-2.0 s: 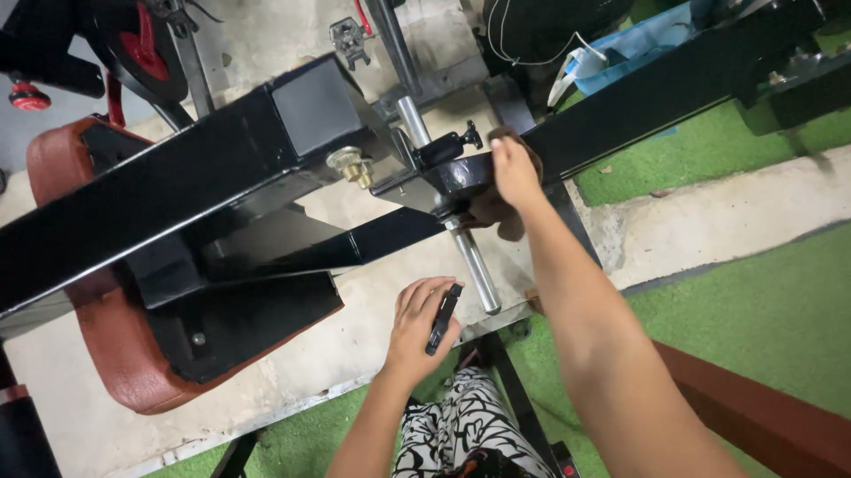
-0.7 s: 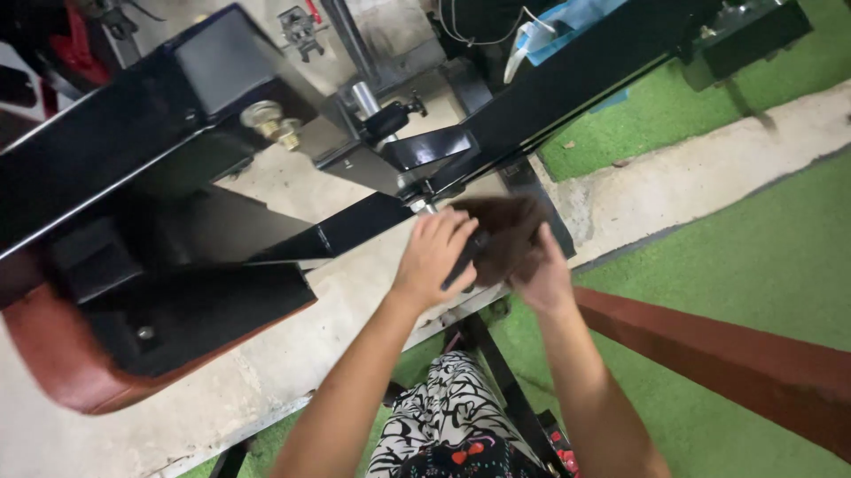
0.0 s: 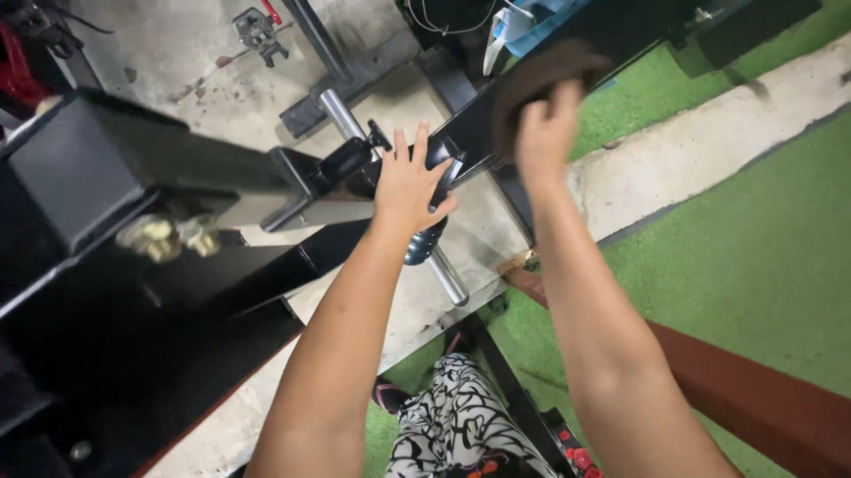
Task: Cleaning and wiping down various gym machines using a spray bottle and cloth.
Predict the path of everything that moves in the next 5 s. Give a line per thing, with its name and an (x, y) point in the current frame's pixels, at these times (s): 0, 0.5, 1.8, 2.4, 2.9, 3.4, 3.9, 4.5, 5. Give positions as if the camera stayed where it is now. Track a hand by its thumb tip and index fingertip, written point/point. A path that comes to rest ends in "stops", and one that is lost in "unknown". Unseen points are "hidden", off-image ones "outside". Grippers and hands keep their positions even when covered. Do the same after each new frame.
black spray bottle: (428, 226) (433, 214) (435, 210) (437, 210) (436, 205) (436, 210) (436, 214) (448, 207) (408, 327)
brown cloth: (539, 88) (515, 97) (563, 63) (527, 79) (493, 128) (546, 89) (471, 177) (481, 299) (445, 266)
left hand: (455, 201)/(450, 159) (456, 189)/(448, 152) (455, 186)/(446, 150) (456, 185)/(446, 147) (457, 183)/(447, 145) (457, 185)/(447, 146) (460, 188)/(451, 148) (469, 194)/(463, 149) (417, 320)/(411, 288)
right hand: (536, 103)/(551, 75) (514, 99)/(544, 57) (606, 4)/outside (506, 87)/(550, 46) (490, 156)/(518, 127) (577, 89)/(611, 90) (455, 193)/(448, 188) (497, 296)/(483, 282) (436, 290)/(443, 260)

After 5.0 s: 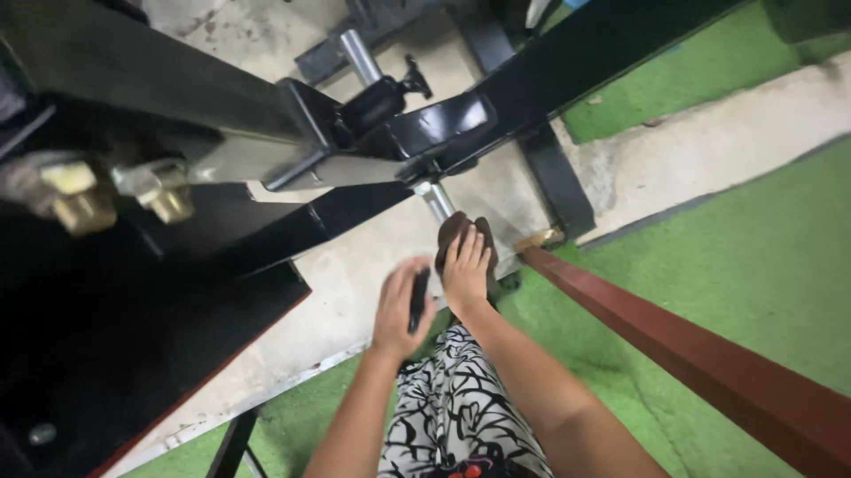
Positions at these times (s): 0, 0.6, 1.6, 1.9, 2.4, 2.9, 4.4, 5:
black spray bottle: (418, 303) (395, 341) (372, 356) (346, 359) (325, 360) (323, 353) (283, 465) outside
brown cloth: (460, 236) (434, 228) (397, 314) (391, 288) (359, 205) (380, 184) (354, 399) outside
left hand: (428, 296)/(424, 261) (408, 336)/(405, 301) (380, 360)/(374, 327) (357, 361)/(353, 330) (337, 359)/(332, 328) (334, 349)/(328, 320) (299, 472)/(262, 439) outside
right hand: (448, 261)/(459, 230) (426, 204)/(446, 197) (412, 342)/(401, 324) (405, 286)/(403, 275) (332, 250)/(332, 213) (380, 191)/(403, 159) (334, 365)/(319, 351) (230, 473)/(213, 460)

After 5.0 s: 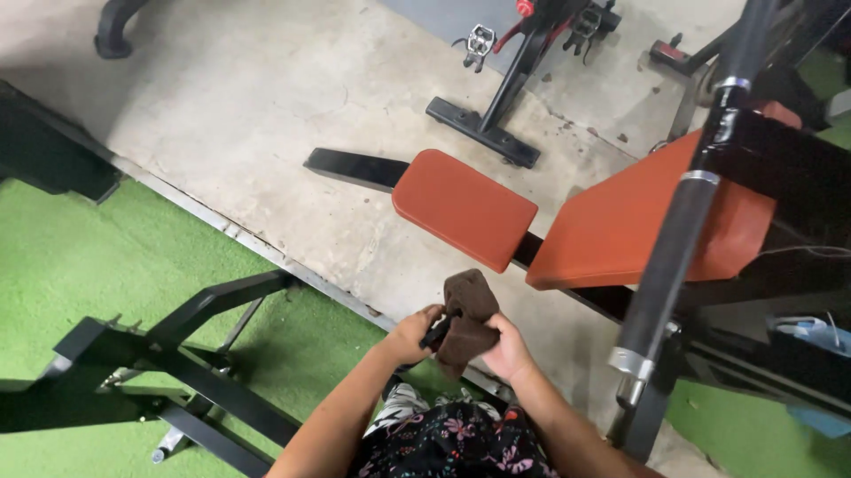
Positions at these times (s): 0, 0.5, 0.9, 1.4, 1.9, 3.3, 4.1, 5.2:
black spray bottle: (433, 335) (358, 298) (298, 293) (240, 303) (251, 221) outside outside outside
brown cloth: (467, 319) (389, 278) (321, 267) (256, 262) (267, 182) outside outside outside
left hand: (435, 346)/(446, 308) (358, 313)/(364, 269) (304, 305)/(300, 263) (253, 304)/(239, 260) (263, 220)/(247, 181) outside outside outside
right hand: (488, 320)/(473, 303) (413, 270)/(392, 262) (342, 251)/(319, 247) (268, 231)/(251, 240) (279, 152)/(257, 164) outside outside outside

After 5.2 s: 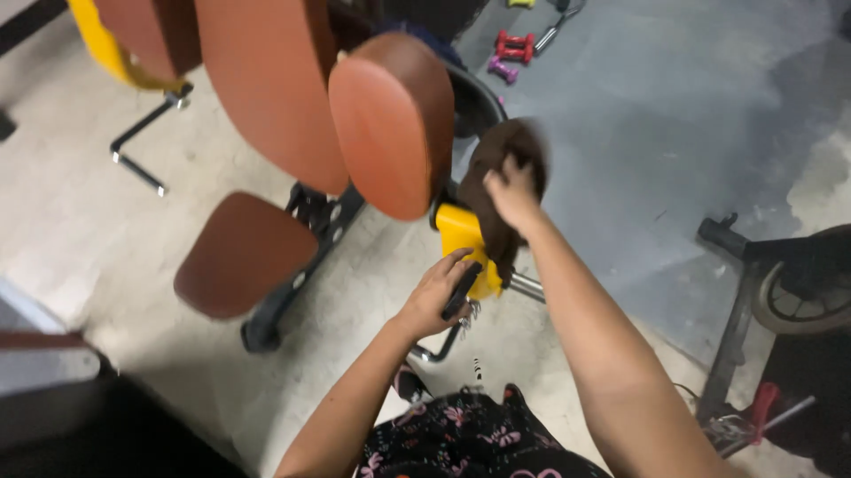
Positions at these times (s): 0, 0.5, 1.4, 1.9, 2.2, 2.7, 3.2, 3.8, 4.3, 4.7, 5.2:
black spray bottle: (459, 293) (450, 260) (461, 257) (463, 258) (467, 250) (470, 248) (471, 255) (453, 350) (417, 434) (430, 437) (493, 329)
brown cloth: (503, 173) (489, 125) (466, 80) (497, 161) (488, 124) (469, 101) (509, 131) (500, 201) (475, 219) (479, 264) (550, 268)
left hand: (465, 308)/(474, 263) (456, 271)/(462, 231) (473, 251)/(453, 204) (476, 245)/(451, 209) (480, 245)/(455, 209) (480, 245)/(455, 205) (482, 250)/(457, 206) (466, 354)/(450, 311) (429, 444)/(411, 399) (440, 443)/(423, 399) (504, 337)/(487, 298)
right hand: (498, 171)/(516, 152) (475, 155)/(517, 119) (480, 115)/(481, 92) (505, 191)/(492, 167) (468, 148)/(469, 124) (470, 118)/(457, 104) (509, 162)/(515, 122) (505, 229)/(490, 186) (470, 283)/(446, 252) (504, 325)/(482, 307) (558, 241)/(540, 255)

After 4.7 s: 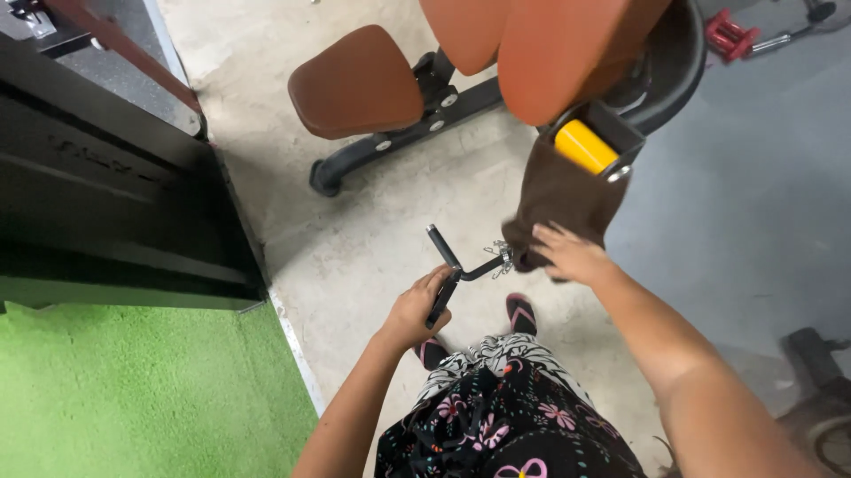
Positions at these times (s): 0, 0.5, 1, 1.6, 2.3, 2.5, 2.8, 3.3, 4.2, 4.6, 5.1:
black spray bottle: (439, 303) (548, 253) (588, 252) (602, 248) (596, 248) (591, 252) (589, 273) (576, 373) (616, 368) (626, 337) (617, 358)
brown cloth: (564, 202) (627, 250) (553, 241) (563, 235) (545, 241) (556, 231) (572, 253) (623, 310) (611, 290) (585, 270) (576, 272)
left hand: (444, 313)/(450, 270) (554, 266)/(560, 224) (593, 261)/(601, 225) (603, 255)/(610, 216) (600, 254)/(601, 218) (594, 257)/(596, 220) (593, 284)/(604, 241) (582, 386)/(596, 343) (624, 382)/(628, 335) (636, 349)/(631, 305) (627, 366)/(612, 321)
right hand: (551, 269)/(540, 243) (653, 229)/(624, 234) (552, 229)/(528, 233) (550, 218)/(532, 230) (550, 241)/(555, 218) (568, 242)/(562, 228) (590, 279)/(578, 262) (644, 343)/(621, 326) (607, 313)/(599, 306) (595, 283)/(593, 250) (575, 270)/(592, 256)

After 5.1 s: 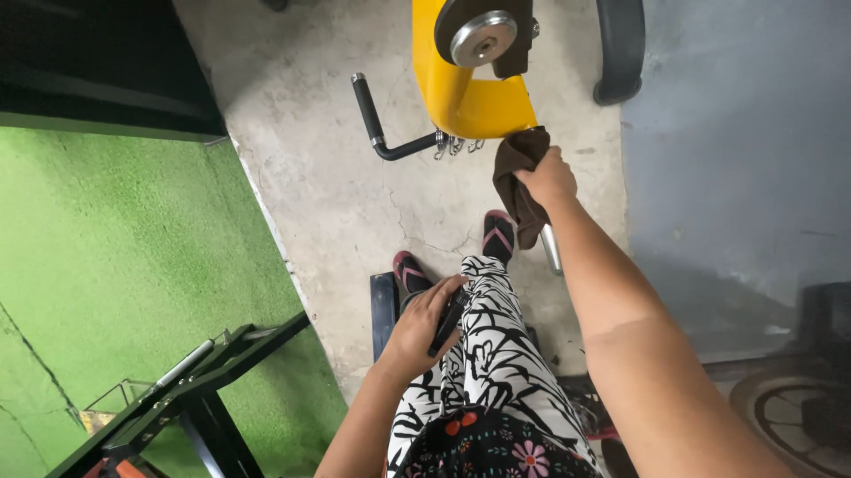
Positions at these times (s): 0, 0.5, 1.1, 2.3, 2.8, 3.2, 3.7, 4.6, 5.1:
black spray bottle: (445, 323) (432, 347) (329, 376) (225, 350) (274, 252) (300, 225) (303, 210) (298, 205) (287, 238)
brown cloth: (519, 175) (539, 237) (413, 308) (312, 287) (405, 124) (392, 129) (379, 137) (364, 92) (372, 147)
left hand: (458, 332)/(461, 276) (442, 358)/(456, 308) (335, 389)/(345, 349) (242, 357)/(218, 319) (287, 264)/(276, 213) (317, 239)/(307, 190) (320, 222)/(310, 173) (311, 216)/(302, 170) (305, 250)/(291, 201)
right hand: (516, 173)/(549, 156) (535, 248)/(570, 233) (423, 309)/(422, 291) (335, 261)/(325, 246) (377, 157)/(393, 130) (396, 167)/(382, 126) (388, 167)/(370, 126) (369, 122)/(354, 95) (375, 189)/(370, 163)

